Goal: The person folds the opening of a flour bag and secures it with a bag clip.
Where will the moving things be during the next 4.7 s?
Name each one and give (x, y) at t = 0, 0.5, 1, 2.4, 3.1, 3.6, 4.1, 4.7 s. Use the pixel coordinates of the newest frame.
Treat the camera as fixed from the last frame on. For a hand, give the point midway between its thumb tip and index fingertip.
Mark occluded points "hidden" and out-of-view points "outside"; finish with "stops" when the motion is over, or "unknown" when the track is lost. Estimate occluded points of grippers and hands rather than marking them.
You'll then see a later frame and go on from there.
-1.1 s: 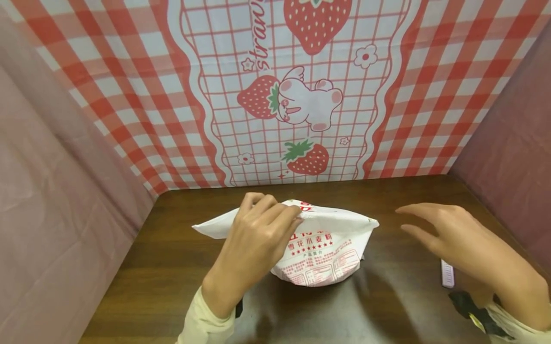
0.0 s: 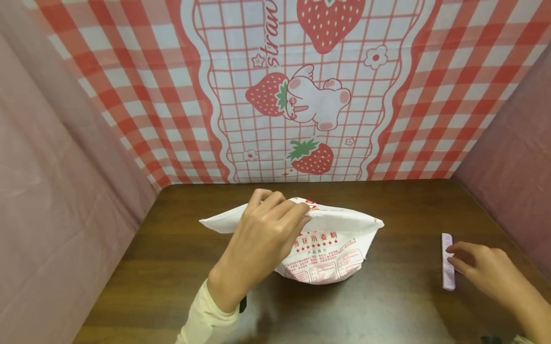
purple bag clip: (449, 261) (452, 260) (453, 263) (468, 267) (467, 266) (480, 269) (481, 261) (480, 257)
right hand: (450, 256) (465, 251) (468, 262) (476, 265) (477, 259) (486, 254) (489, 254) (480, 251)

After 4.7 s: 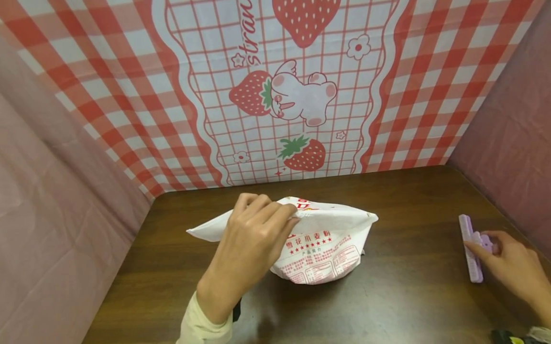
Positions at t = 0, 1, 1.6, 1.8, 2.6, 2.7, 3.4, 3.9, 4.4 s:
purple bag clip: (473, 247) (460, 229) (448, 219) (440, 214) (404, 192) (401, 193) (391, 200) (381, 193) (366, 186)
right hand: (479, 238) (473, 227) (460, 217) (456, 215) (421, 201) (419, 203) (409, 208) (398, 203) (388, 195)

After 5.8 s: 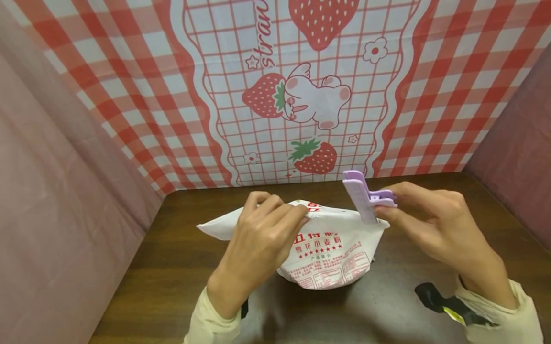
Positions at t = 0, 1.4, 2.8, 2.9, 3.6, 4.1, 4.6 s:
purple bag clip: (366, 198) (353, 205) (346, 212) (345, 213) (347, 219) (340, 224) (339, 224)
right hand: (381, 209) (372, 215) (368, 218) (367, 219) (367, 224) (362, 229) (357, 230)

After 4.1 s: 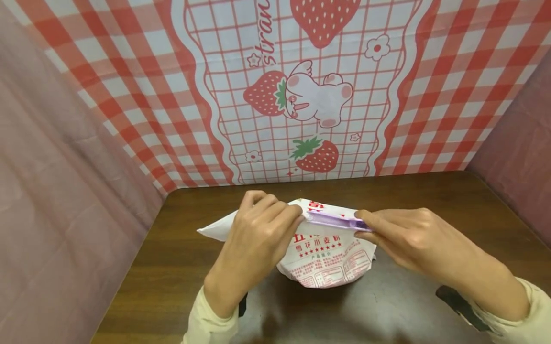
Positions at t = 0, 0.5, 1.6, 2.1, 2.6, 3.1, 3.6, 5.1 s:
purple bag clip: (341, 223) (341, 223) (350, 222) (352, 212) (356, 204) (352, 207) (353, 217) (353, 217)
left hand: (306, 217) (309, 218) (312, 220) (309, 205) (303, 198) (309, 225) (306, 284) (304, 268)
right hand: (364, 228) (358, 229) (359, 224) (363, 215) (366, 207) (368, 212) (387, 226) (366, 259)

